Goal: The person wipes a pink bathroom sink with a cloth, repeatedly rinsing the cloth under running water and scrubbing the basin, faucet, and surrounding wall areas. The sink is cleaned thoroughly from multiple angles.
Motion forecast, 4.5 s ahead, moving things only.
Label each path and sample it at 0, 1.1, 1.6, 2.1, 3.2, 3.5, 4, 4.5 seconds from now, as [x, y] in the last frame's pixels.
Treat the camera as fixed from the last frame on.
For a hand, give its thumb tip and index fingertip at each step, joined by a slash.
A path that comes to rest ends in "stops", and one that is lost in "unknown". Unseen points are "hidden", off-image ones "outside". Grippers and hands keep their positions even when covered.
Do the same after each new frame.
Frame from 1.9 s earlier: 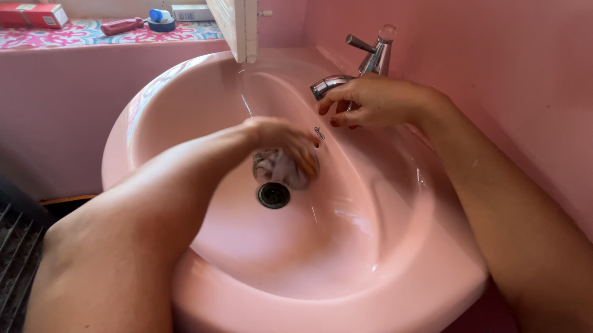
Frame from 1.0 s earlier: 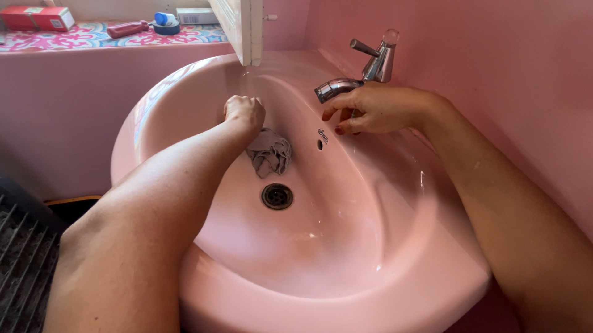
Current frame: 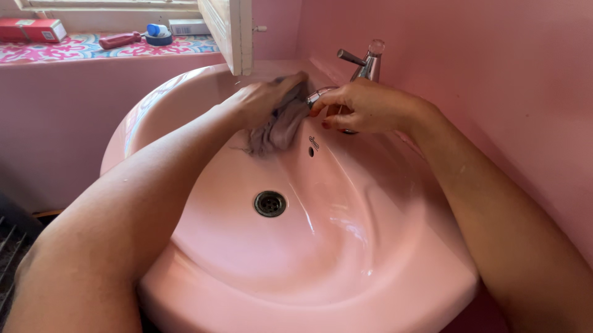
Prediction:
grey cleaning cloth: [280, 122] [290, 244] [199, 120] [315, 255] [292, 208] [272, 186] [227, 81] [188, 218]
left hand: [278, 103]/[302, 68] [284, 209]/[282, 201] [209, 122]/[204, 116] [295, 220]/[296, 218] [294, 217]/[314, 213] [281, 185]/[284, 178] [217, 119]/[223, 89] [189, 202]/[192, 207]
right hand: [327, 125]/[316, 115] [331, 133]/[322, 122] [329, 134]/[320, 123] [333, 134]/[322, 122] [337, 135]/[327, 123] [338, 136]/[327, 124] [338, 136]/[326, 124] [340, 126]/[328, 117]

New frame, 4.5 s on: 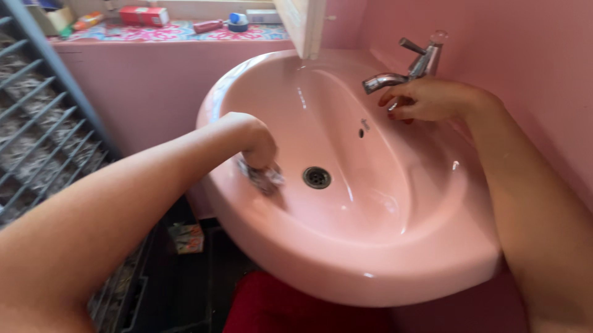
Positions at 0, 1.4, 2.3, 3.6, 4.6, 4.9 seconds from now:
grey cleaning cloth: [262, 175] [256, 102] [402, 228] [370, 124] [430, 138] [439, 203]
left hand: [257, 169]/[257, 174] [243, 188]/[231, 151] [329, 228]/[325, 211] [316, 229]/[313, 238] [319, 232]/[317, 236] [320, 228]/[318, 233]
right hand: [395, 114]/[384, 106] [239, 82]/[269, 84] [411, 240]/[400, 235] [385, 137]/[369, 131] [419, 144]/[422, 141] [443, 207]/[441, 202]

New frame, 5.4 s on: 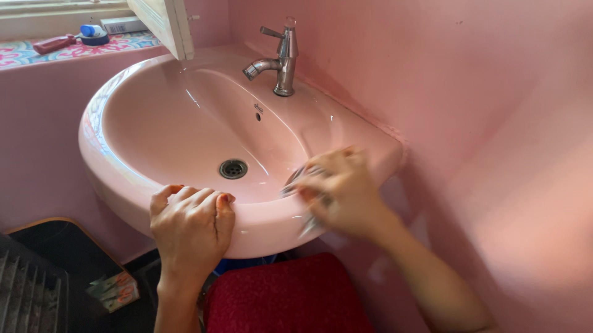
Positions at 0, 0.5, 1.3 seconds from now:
grey cleaning cloth: [310, 192] [359, 178] [337, 197]
right hand: [302, 195]/[297, 185] [338, 213]/[341, 191] [315, 206]/[332, 188]

